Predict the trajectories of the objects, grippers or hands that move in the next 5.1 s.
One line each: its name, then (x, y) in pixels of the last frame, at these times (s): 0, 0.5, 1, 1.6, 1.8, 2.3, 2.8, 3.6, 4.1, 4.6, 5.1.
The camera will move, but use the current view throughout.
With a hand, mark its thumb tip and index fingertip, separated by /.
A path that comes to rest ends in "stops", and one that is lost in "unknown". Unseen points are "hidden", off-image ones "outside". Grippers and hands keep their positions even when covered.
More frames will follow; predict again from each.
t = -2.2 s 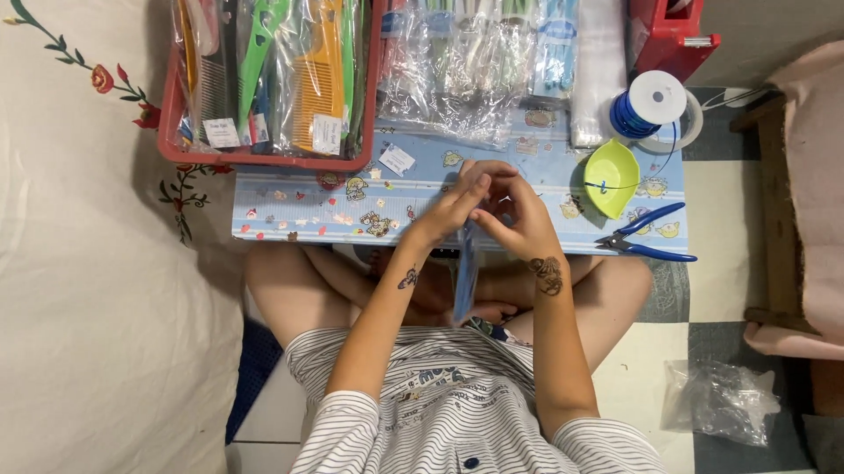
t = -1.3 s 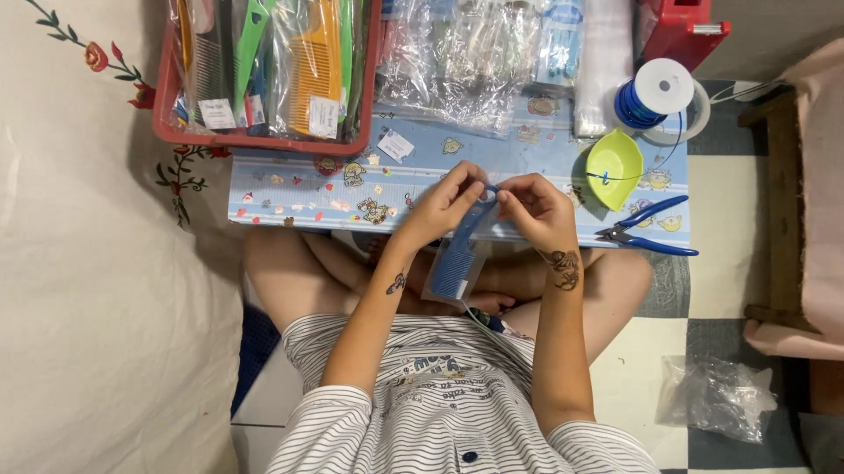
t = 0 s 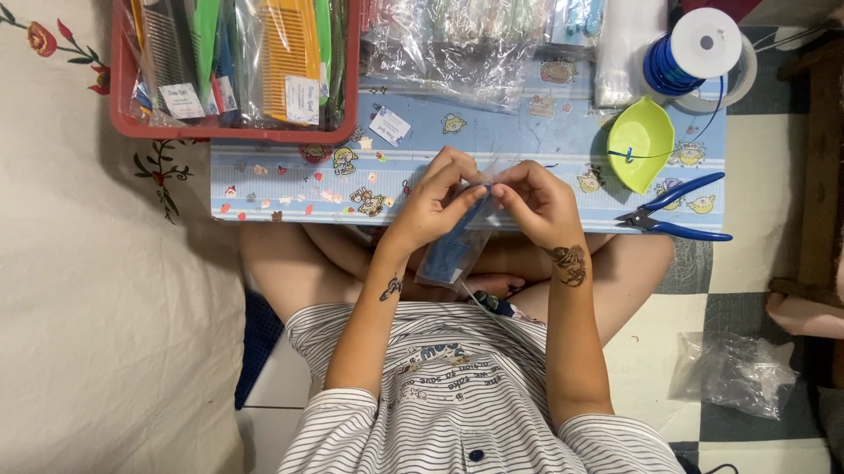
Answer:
left hand: (483, 189)/(479, 190) (468, 177)/(472, 170) (491, 199)/(483, 187) (484, 186)/(481, 182) (484, 188)/(481, 184) (488, 192)/(473, 196) (493, 196)/(476, 201) (490, 198)/(475, 202) (490, 199)/(475, 201) (490, 201)/(484, 200) (489, 194)/(485, 194)
right hand: (499, 189)/(500, 184) (502, 186)/(501, 186) (499, 186)/(502, 185) (504, 188)/(496, 178) (499, 189)/(498, 180) (501, 192)/(504, 188) (507, 198)/(504, 194) (504, 197)/(506, 186) (501, 200)/(503, 193) (507, 197)/(506, 200) (504, 197)/(510, 204)

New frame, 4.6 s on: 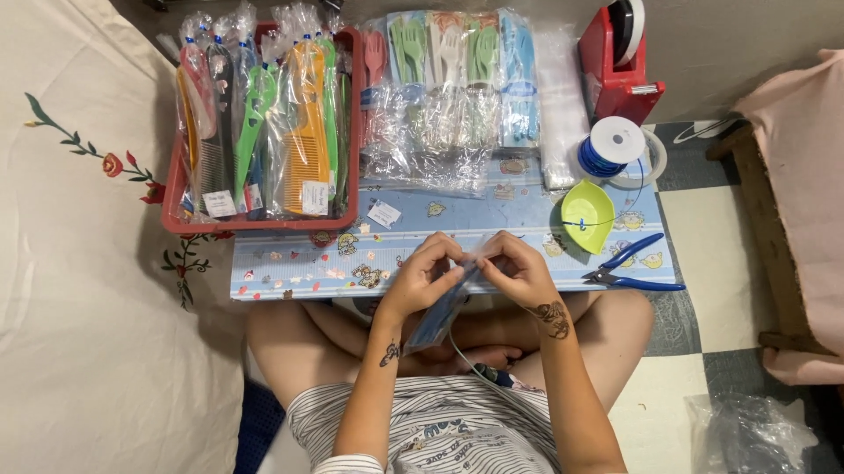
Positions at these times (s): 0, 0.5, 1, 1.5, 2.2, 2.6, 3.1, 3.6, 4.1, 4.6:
blue comb in clear plastic bag: (442, 308) (437, 315) (433, 331) (457, 328) (430, 319) (428, 320) (426, 322) (428, 317) (429, 319) (433, 324)
short blue twist tie: hidden hidden (514, 241) (514, 241) (514, 241) (514, 241) (514, 241) (514, 241) (501, 246) (468, 262)
right hand: (480, 264)/(480, 267) (477, 264)/(483, 270) (468, 263)/(479, 274) (481, 260)/(481, 262) (473, 275)/(471, 262) (490, 256)/(476, 254) (482, 264)/(481, 264) (573, 233)/(566, 231) (511, 247)/(513, 240) (477, 268)/(478, 261)

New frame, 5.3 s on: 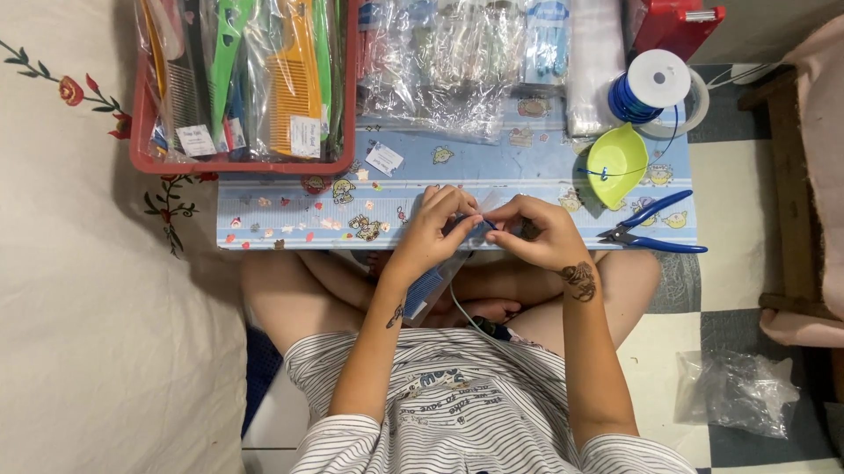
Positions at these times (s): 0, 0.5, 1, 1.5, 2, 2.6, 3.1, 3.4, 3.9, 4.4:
left hand: (482, 219)/(471, 222) (480, 215)/(471, 218) (482, 214)/(475, 218) (481, 217)/(473, 219) (482, 224)/(474, 220) (478, 227)/(478, 190) (482, 216)/(478, 223) (480, 217)/(484, 216) (482, 221)/(492, 212) (482, 226)/(481, 215)
right hand: (492, 235)/(490, 220) (500, 230)/(497, 221) (498, 221)/(495, 212) (503, 230)/(495, 223) (494, 228)/(497, 185) (487, 231)/(486, 219) (497, 228)/(495, 211) stops

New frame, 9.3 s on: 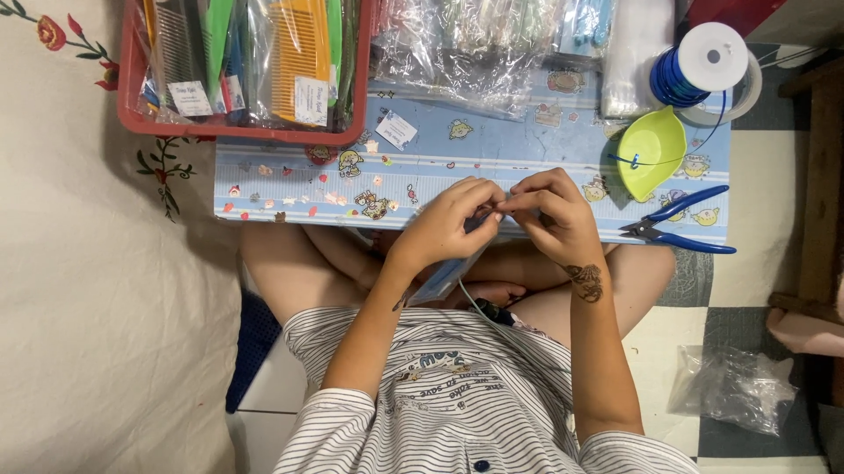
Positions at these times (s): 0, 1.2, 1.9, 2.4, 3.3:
blue comb in clear plastic bag: (455, 265) (482, 272) (469, 264) stops
short blue twist tie: (501, 208) (506, 210) (506, 215) (506, 229) (517, 210)
left hand: (497, 218)/(499, 214) (497, 215)/(494, 216) (500, 216)/(497, 214) (502, 221)/(501, 229) (511, 208)/(514, 204)
right hand: (511, 206)/(504, 205) (515, 213)/(514, 210) (516, 216)/(512, 216) (518, 222)/(512, 226) (528, 206)/(518, 216)

